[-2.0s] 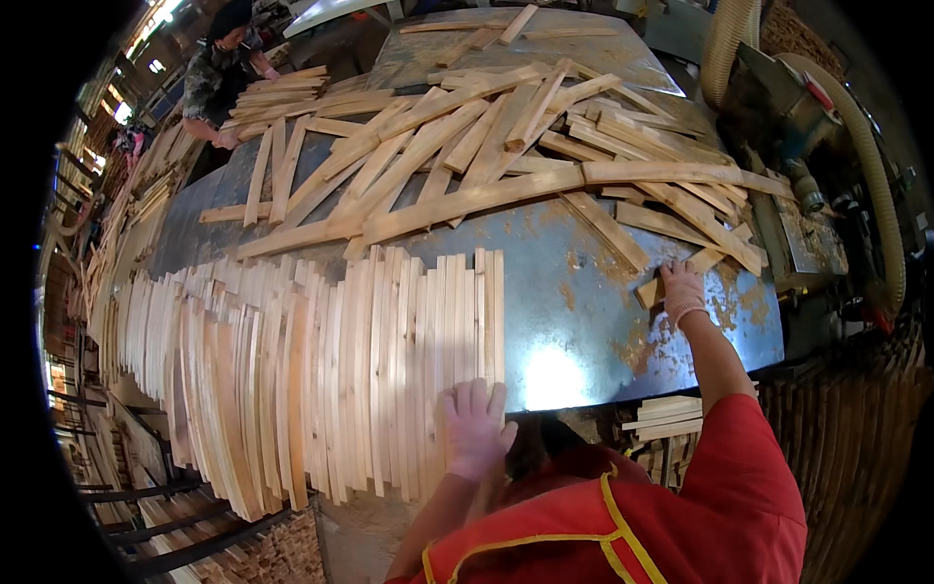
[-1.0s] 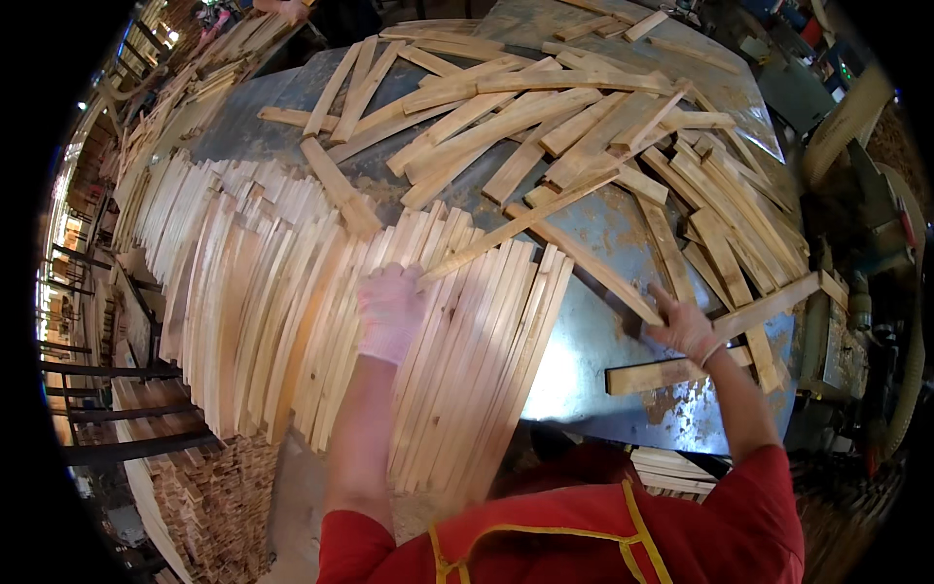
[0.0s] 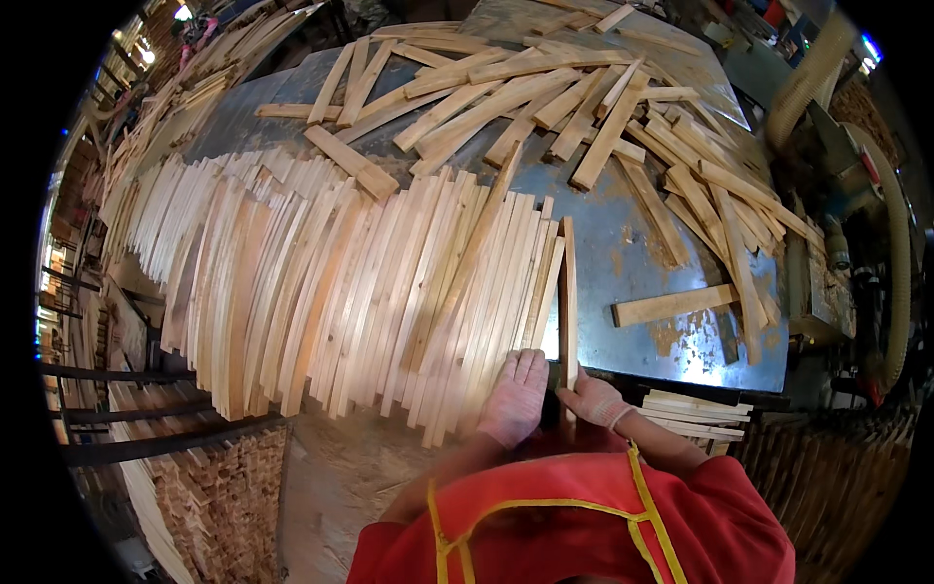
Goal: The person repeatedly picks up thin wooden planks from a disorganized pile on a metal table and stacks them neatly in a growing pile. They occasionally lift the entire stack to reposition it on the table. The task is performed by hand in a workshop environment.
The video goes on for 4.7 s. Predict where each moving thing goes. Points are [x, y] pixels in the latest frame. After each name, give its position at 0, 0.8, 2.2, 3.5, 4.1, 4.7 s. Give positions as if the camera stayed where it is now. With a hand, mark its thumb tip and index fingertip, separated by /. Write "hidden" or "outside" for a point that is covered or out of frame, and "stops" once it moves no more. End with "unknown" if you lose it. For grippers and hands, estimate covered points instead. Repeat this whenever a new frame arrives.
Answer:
long yellowish wooden plank: [467, 255] [525, 264] [489, 166] [413, 254] [314, 317] hidden
thin brownish wooden plank: [568, 314] [556, 287] [556, 287] [556, 287] [556, 287] hidden
thin pale wooden plank: hidden hidden hidden [609, 245] [600, 314] [585, 323]
bundle of stacked wooden planks: [496, 307] [496, 307] [496, 307] [496, 307] [496, 307] [531, 319]
left hand: [539, 391]/[542, 361] [532, 366]/[513, 326] [535, 389]/[541, 354] [399, 323]/[385, 292] [329, 372]/[309, 337] [480, 441]/[481, 426]
right hand: [557, 391]/[582, 358] [560, 342]/[552, 307] [568, 181]/[560, 146] [569, 308]/[592, 264] [602, 323]/[598, 299] [572, 305]/[594, 281]

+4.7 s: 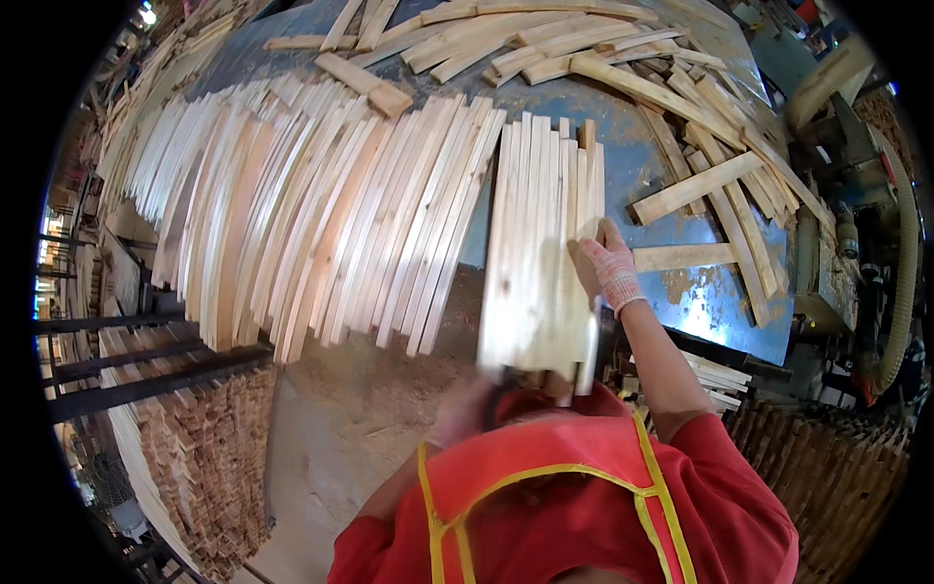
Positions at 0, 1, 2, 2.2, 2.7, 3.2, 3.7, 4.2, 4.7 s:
bundle of stacked wooden planks: [540, 255] [638, 94] [528, 230] [517, 232] stops
pale wooden plank: hidden hidden [666, 130] [666, 130] [697, 145] [581, 246] [605, 250] [611, 243] [613, 241]
left hand: [480, 376]/[482, 361] [583, 108]/[516, 46] [561, 302]/[546, 246] [581, 306]/[572, 253] [561, 283]/[560, 253] [504, 387]/[506, 380] [499, 366]/[512, 368] [488, 379]/[485, 348] [379, 275]/[368, 256]
right hand: [585, 241]/[607, 221] [693, 122]/[696, 97] [580, 243]/[586, 216] [640, 155]/[633, 157] [699, 144]/[692, 139] [578, 309]/[575, 309] [583, 353]/[570, 353] [595, 377]/[589, 346] [613, 249]/[630, 205]

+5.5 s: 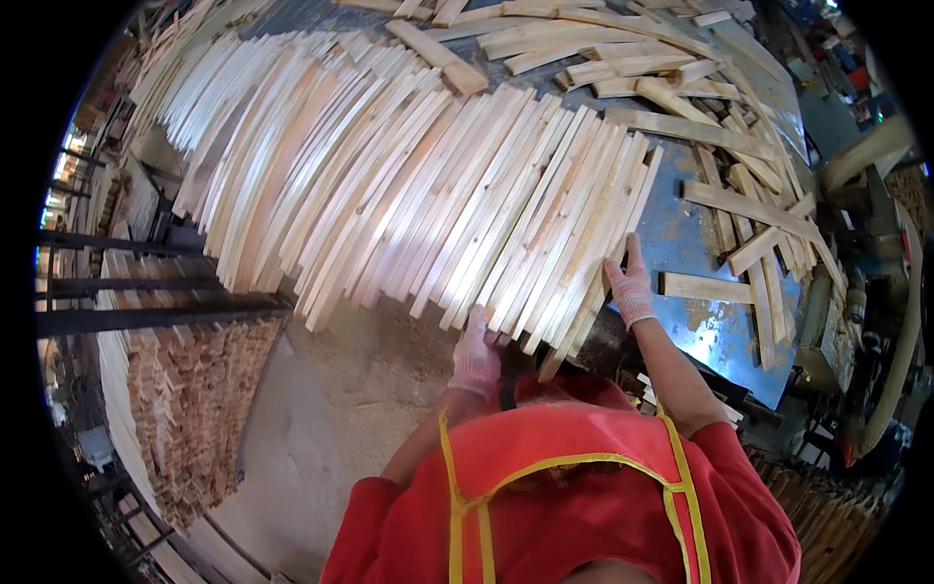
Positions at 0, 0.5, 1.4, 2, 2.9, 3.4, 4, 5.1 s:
bundle of stacked wooden planks: [562, 234] [561, 236] [576, 232] [576, 232] [576, 232] [580, 241] [570, 229] [564, 211]
pale wooden plank: [619, 245] [618, 234] [617, 237] [617, 237] [617, 237] [619, 239] [607, 233] [637, 198]
thin pale wooden plank: hidden hidden hidden [546, 225] [519, 190] [419, 188] hidden hidden
left hand: [475, 308]/[491, 311] [526, 223]/[518, 218] [378, 258]/[370, 216] [520, 346]/[520, 341] [427, 240]/[416, 191] [413, 263]/[403, 239] [550, 311]/[553, 296] [276, 233]/[258, 208]
right hand: [607, 262]/[635, 235] [599, 265]/[628, 238] [649, 200]/[665, 185] [580, 251]/[599, 230] [538, 184]/[512, 171] [596, 249]/[606, 239] [589, 252]/[602, 233] [627, 273]/[635, 253]

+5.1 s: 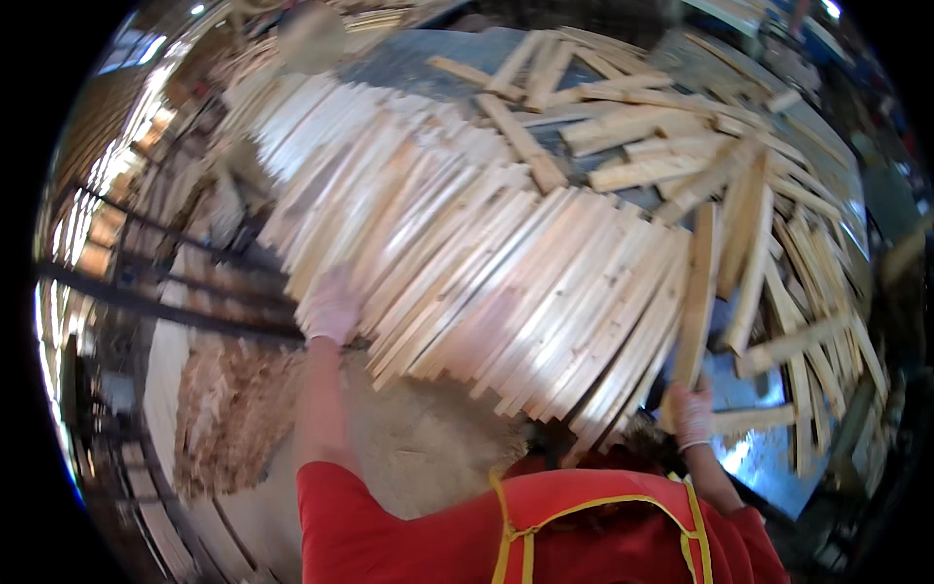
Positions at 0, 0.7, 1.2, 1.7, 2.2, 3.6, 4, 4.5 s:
pale wooden plank: [696, 307] [744, 215] [749, 218] hidden hidden hidden hidden hidden
thin tan wooden plank: hidden hidden hidden [672, 350] [659, 334] hidden hidden hidden
long pale wooden plank: hidden hidden hidden hidden [795, 265] [795, 265] [688, 254] [705, 361]
left hand: [357, 297]/[343, 269] [634, 405]/[646, 371] [621, 404]/[641, 371] [637, 405]/[648, 366] [629, 415]/[647, 379] [388, 296]/[400, 261] [527, 331]/[520, 296] [635, 414]/[650, 380]
right hand: [675, 381]/[687, 361] [711, 253]/[730, 231] [733, 248]/[743, 221] [648, 404]/[673, 370] [695, 340]/[710, 319] [697, 354]/[708, 329] [713, 270]/[712, 235] [692, 395]/[690, 383]

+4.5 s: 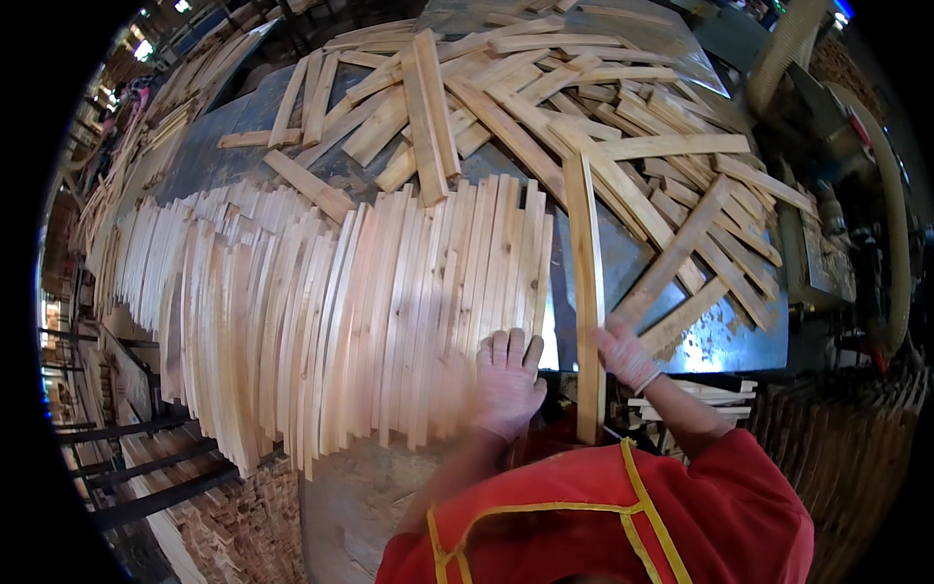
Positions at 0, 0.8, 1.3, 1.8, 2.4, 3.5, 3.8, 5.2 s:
short wooden plank: [683, 317] [683, 317] [683, 317] [683, 317] [683, 317] [683, 317] [683, 317] [725, 376]
long pale wooden plank: [587, 292] [545, 295] [555, 298] [548, 310] hidden hidden hidden hidden
reddish wooden plank: [518, 142] [517, 133] [606, 308] [499, 317] [366, 331] hidden hidden hidden
pale wooden plank: hidden hidden [551, 179] [551, 179] [517, 160] [569, 292] [569, 292] hidden
brownish wooden plank: [671, 260] [671, 260] [671, 260] [671, 260] [671, 260] [658, 280] [607, 306] [567, 314]
left hand: [541, 379]/[536, 341] [546, 382]/[541, 343] [549, 369]/[561, 334] [525, 341]/[499, 303] [375, 371]/[363, 347] [559, 402]/[558, 360] [555, 403]/[554, 358] [570, 394]/[563, 347]
right hand: [589, 332]/[584, 319] [579, 195]/[575, 174] [606, 424]/[614, 380] [556, 374]/[547, 349] [579, 238]/[590, 195] [635, 297]/[663, 272] [593, 366]/[593, 319] [708, 361]/[703, 326]

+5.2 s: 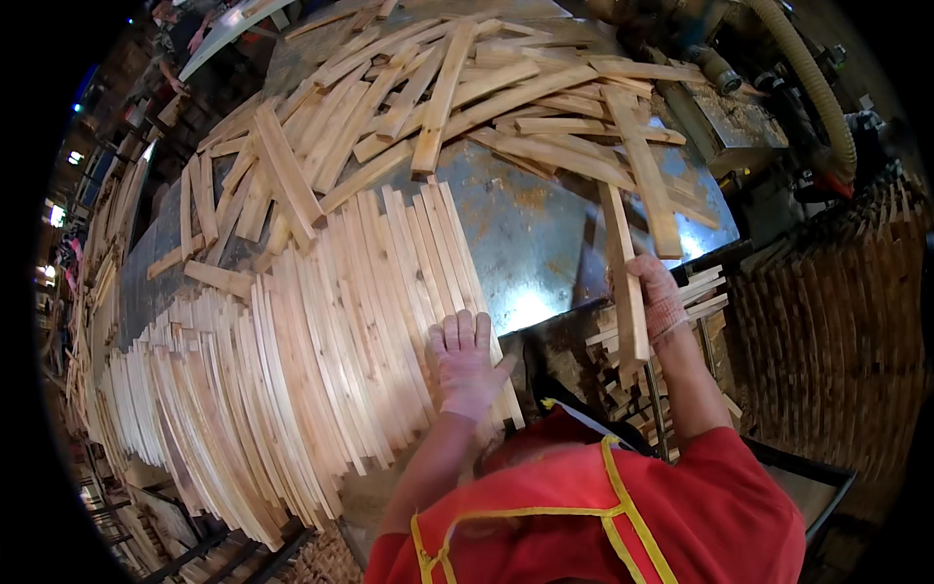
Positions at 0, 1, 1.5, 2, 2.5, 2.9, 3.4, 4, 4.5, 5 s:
tan wooden plank: hidden [506, 157] [547, 254] [488, 262] [488, 262] hidden hidden hidden hidden hidden
tan wooden plank: hidden [606, 150] [606, 150] [541, 163] [500, 231] [488, 244] hidden hidden hidden hidden
tan wooden plank: hidden hidden hidden [516, 173] [487, 161] [525, 155] [506, 259] [495, 248] [495, 248] hidden
tan wooden plank: hidden [616, 171] [616, 171] [616, 171] [616, 171] [616, 171] [616, 171] [530, 175] [539, 170] [511, 227]
left hand: [511, 359]/[480, 317] [515, 346]/[490, 307] [518, 338]/[492, 299] [530, 353]/[503, 312] [540, 332]/[510, 293] [527, 333]/[509, 291] [543, 316]/[517, 277] [538, 326]/[516, 284] [543, 323]/[517, 281] [545, 318]/[520, 273]
right hand: [629, 267]/[616, 236] [552, 205]/[560, 182] [556, 291]/[555, 248] [591, 216]/[596, 184] [513, 205]/[520, 184] [583, 197]/[573, 177] [564, 374]/[541, 343] [576, 225]/[577, 204] [581, 228]/[573, 198] [530, 303]/[530, 301]

